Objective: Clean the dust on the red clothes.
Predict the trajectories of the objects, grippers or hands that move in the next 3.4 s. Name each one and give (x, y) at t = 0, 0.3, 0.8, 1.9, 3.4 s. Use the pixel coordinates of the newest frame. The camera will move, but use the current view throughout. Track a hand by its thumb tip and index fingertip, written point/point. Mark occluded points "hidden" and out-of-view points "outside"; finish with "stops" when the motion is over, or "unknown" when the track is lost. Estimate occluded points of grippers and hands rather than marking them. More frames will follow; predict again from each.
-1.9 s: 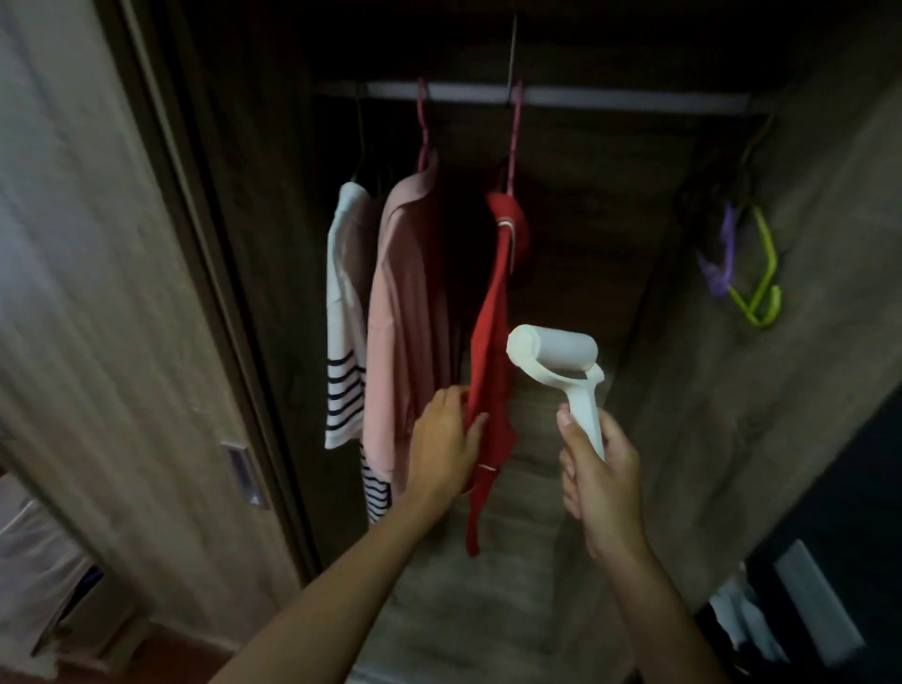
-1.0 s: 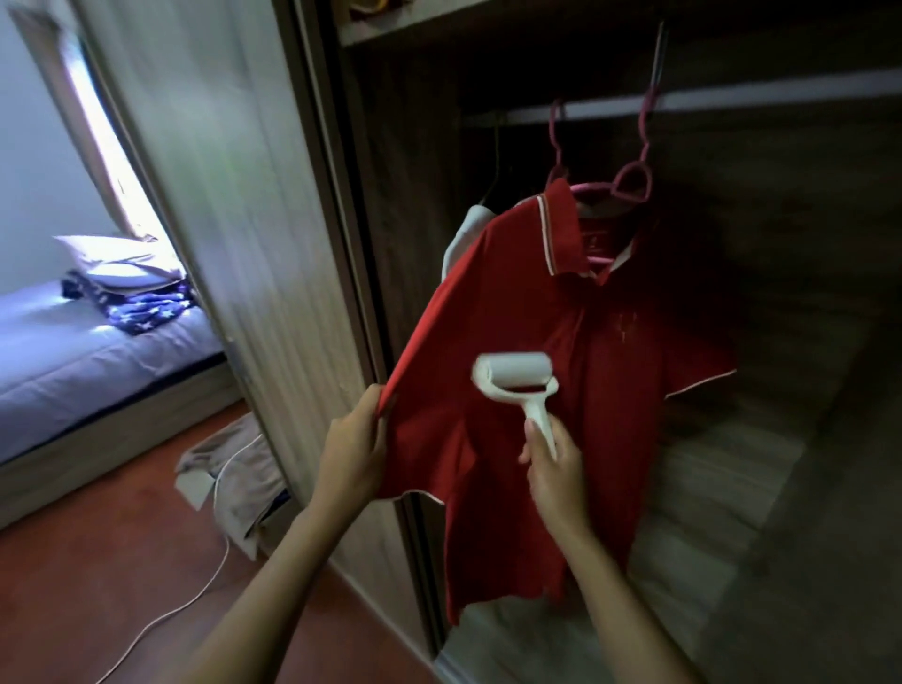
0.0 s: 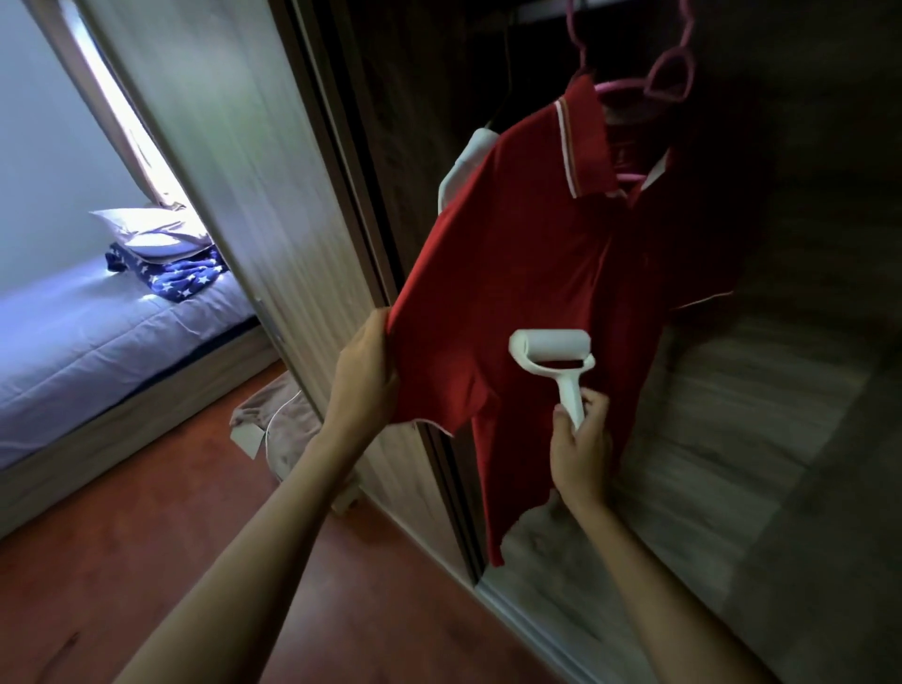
white lint roller: (557, 361) (517, 424) (497, 463) (589, 331) (623, 329)
red polo shirt on a pink hanger: (550, 296) (564, 305) (574, 294) (582, 308) (569, 311)
left hand: (379, 351)/(394, 331) (439, 363)/(414, 282) (446, 372)/(459, 288) (465, 409)/(482, 312) (450, 432)/(445, 293)
right hand: (561, 407)/(567, 398) (532, 450)/(534, 431) (518, 481)/(518, 465) (603, 369)/(613, 349) (637, 365)/(643, 345)

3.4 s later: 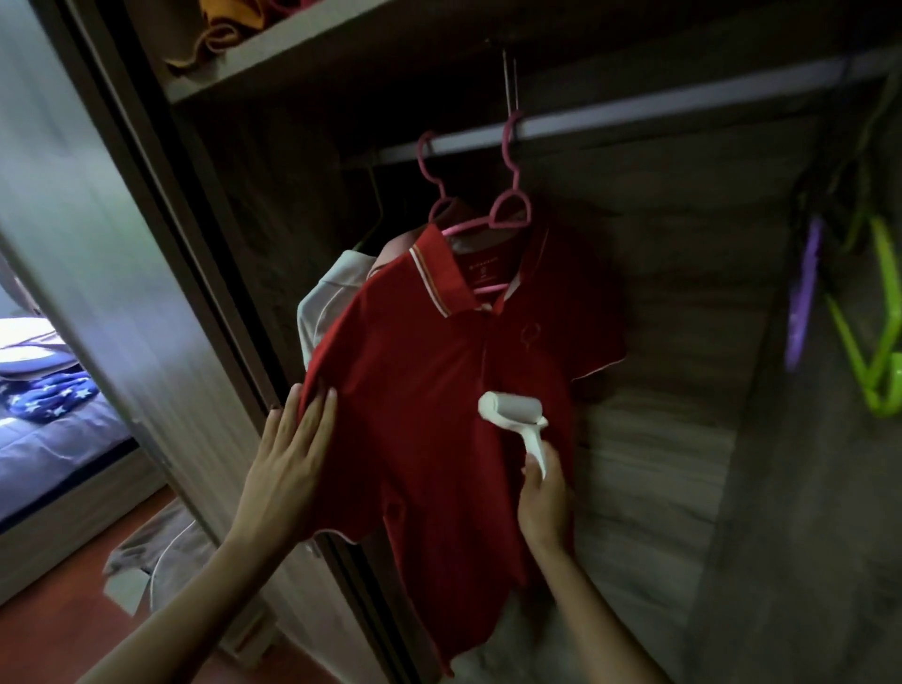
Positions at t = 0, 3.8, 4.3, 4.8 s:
white lint roller: (517, 422) (534, 499) (533, 504) outside
red polo shirt on a pink hanger: (458, 416) (494, 382) (528, 391) (527, 398)
left hand: (341, 572)/(330, 411) (402, 513)/(377, 412) (399, 515)/(404, 441) (492, 594)/(516, 552)
right hand: (534, 458)/(538, 436) (546, 541)/(566, 524) (532, 567)/(552, 564) outside

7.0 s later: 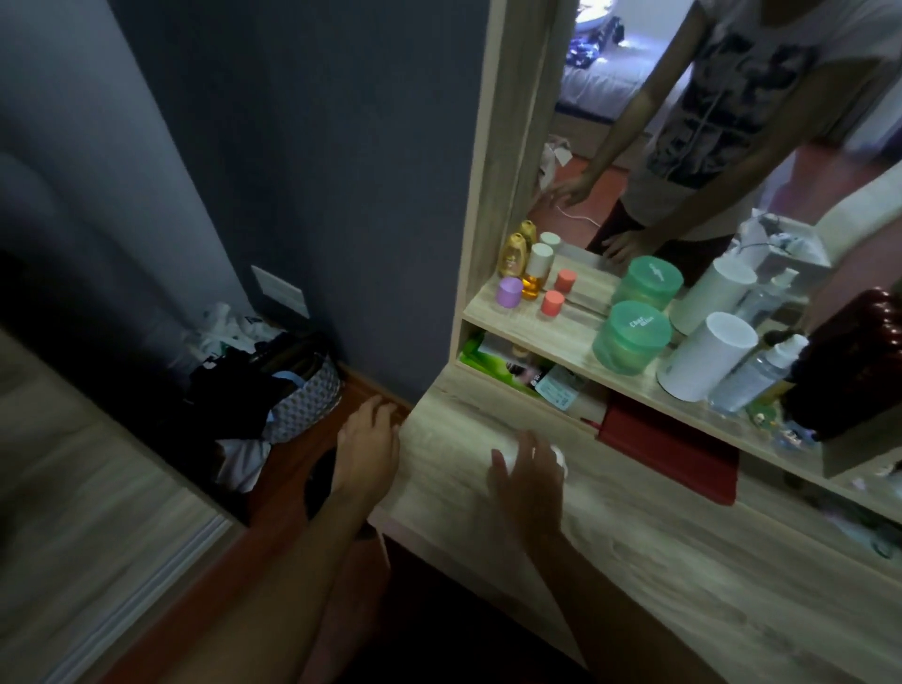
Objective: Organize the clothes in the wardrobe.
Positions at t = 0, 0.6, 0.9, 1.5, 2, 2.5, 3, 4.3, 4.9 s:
left hand: (392, 426)/(389, 407) outside outside unknown
right hand: (497, 452)/(517, 441) (12, 393)/(59, 345) outside unknown

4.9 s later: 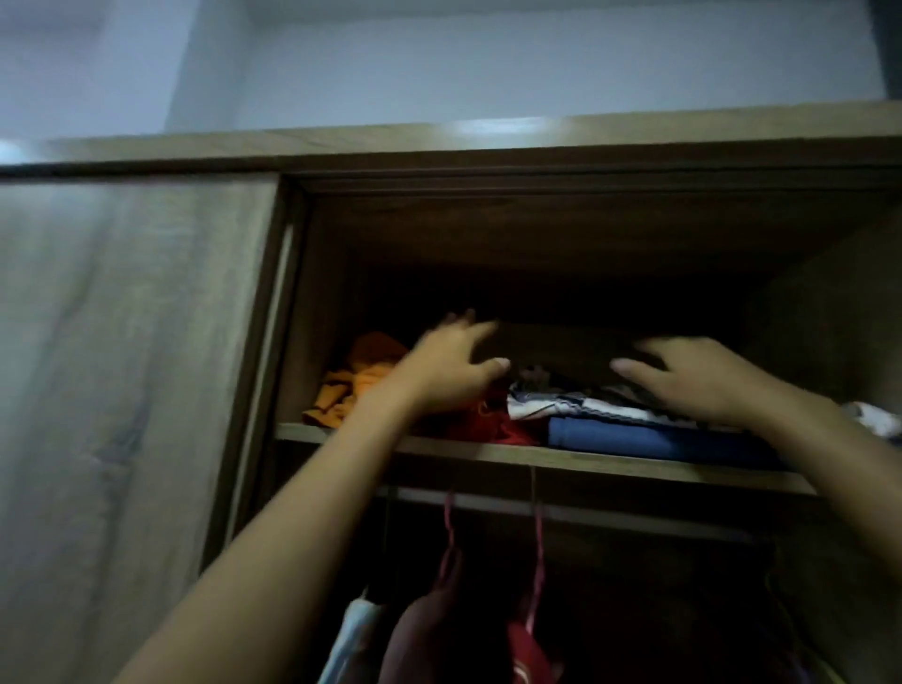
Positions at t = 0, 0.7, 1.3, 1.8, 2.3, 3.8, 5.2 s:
orange T-shirt: (355, 381) (391, 398) (375, 340) (464, 300) outside outside outside
left hand: (509, 354)/(493, 314) (394, 417)/(377, 360) (371, 318)/(345, 269) (478, 225)/(454, 214) (543, 555)/(545, 573) outside outside
right hand: (611, 360)/(628, 358) (435, 422)/(437, 427) (435, 411)/(433, 406) (491, 324)/(519, 276) outside outside outside

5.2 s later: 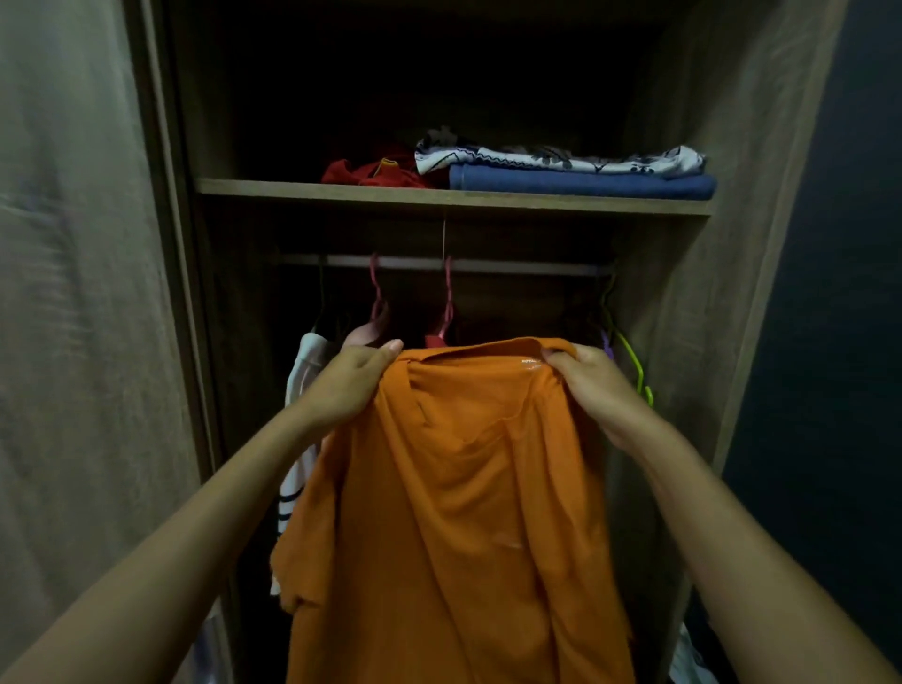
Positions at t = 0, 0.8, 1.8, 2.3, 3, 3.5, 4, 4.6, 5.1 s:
orange T-shirt: (458, 515) (440, 521) (473, 428) (490, 418) (441, 460) (382, 536) (351, 543) (417, 561) (433, 547)
purple plastic hanger: (607, 343) (607, 343) (607, 343) (568, 330) (489, 321) (455, 294) (411, 403) (431, 413) (453, 388)
left hand: (400, 337)/(393, 389) (370, 342)/(374, 364) (488, 328)/(488, 342) (498, 325)/(502, 334) (453, 331)/(449, 343) (419, 363)/(415, 386) (327, 320)/(329, 361) (378, 362)/(381, 381) (406, 359)/(405, 384)
right hand: (543, 349)/(526, 368) (558, 414)/(552, 435) (568, 333)/(594, 325) (566, 309)/(563, 298) (507, 298)/(508, 320) (529, 298)/(512, 330) (482, 409)/(480, 438) (438, 385)/(444, 396) (436, 395)/(441, 380)

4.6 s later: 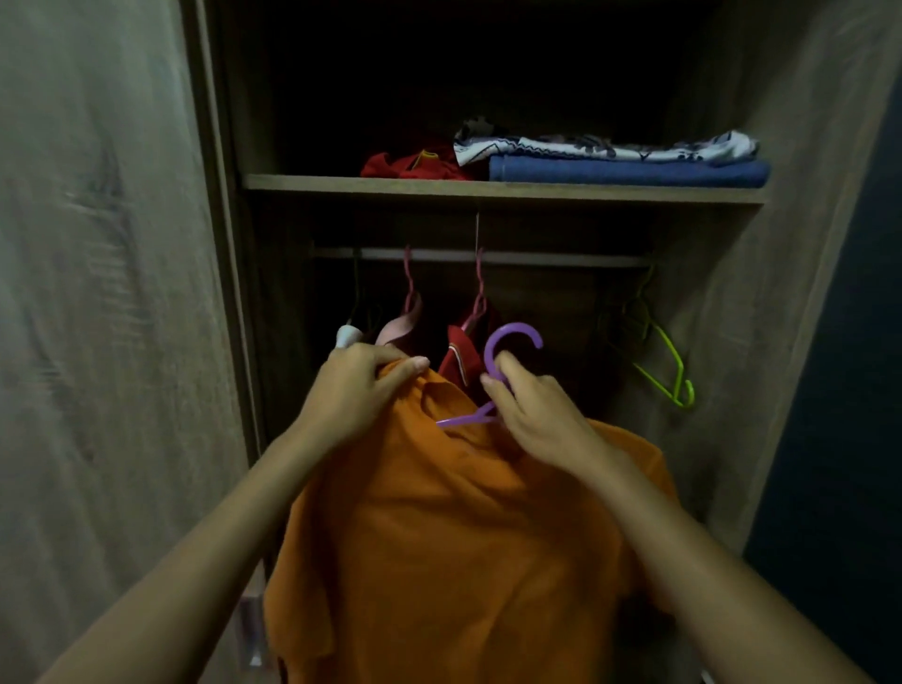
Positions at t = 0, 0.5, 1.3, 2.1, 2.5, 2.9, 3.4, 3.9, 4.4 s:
orange T-shirt: (465, 550) (481, 538) (540, 542) (554, 432) (540, 415) (540, 456) (550, 364) stops
purple plastic hanger: (489, 406) (508, 382) (602, 377) (561, 293) (546, 273) (539, 286) (543, 294) hidden hidden
left hand: (423, 355)/(424, 373) (450, 352)/(448, 376) (502, 418)/(498, 436) (470, 392)/(468, 329) (460, 396)/(462, 330) (461, 405)/(460, 339) (468, 402)/(466, 341) (419, 130)/(405, 73) (432, 169)/(419, 173)
right hand: (480, 378)/(486, 389) (479, 388)/(485, 373) (506, 393)/(503, 426) (565, 343)/(556, 335) (549, 319)/(542, 315) (545, 358)/(555, 325) (549, 395)/(580, 348) (474, 127)/(476, 71) (453, 158)/(448, 142)

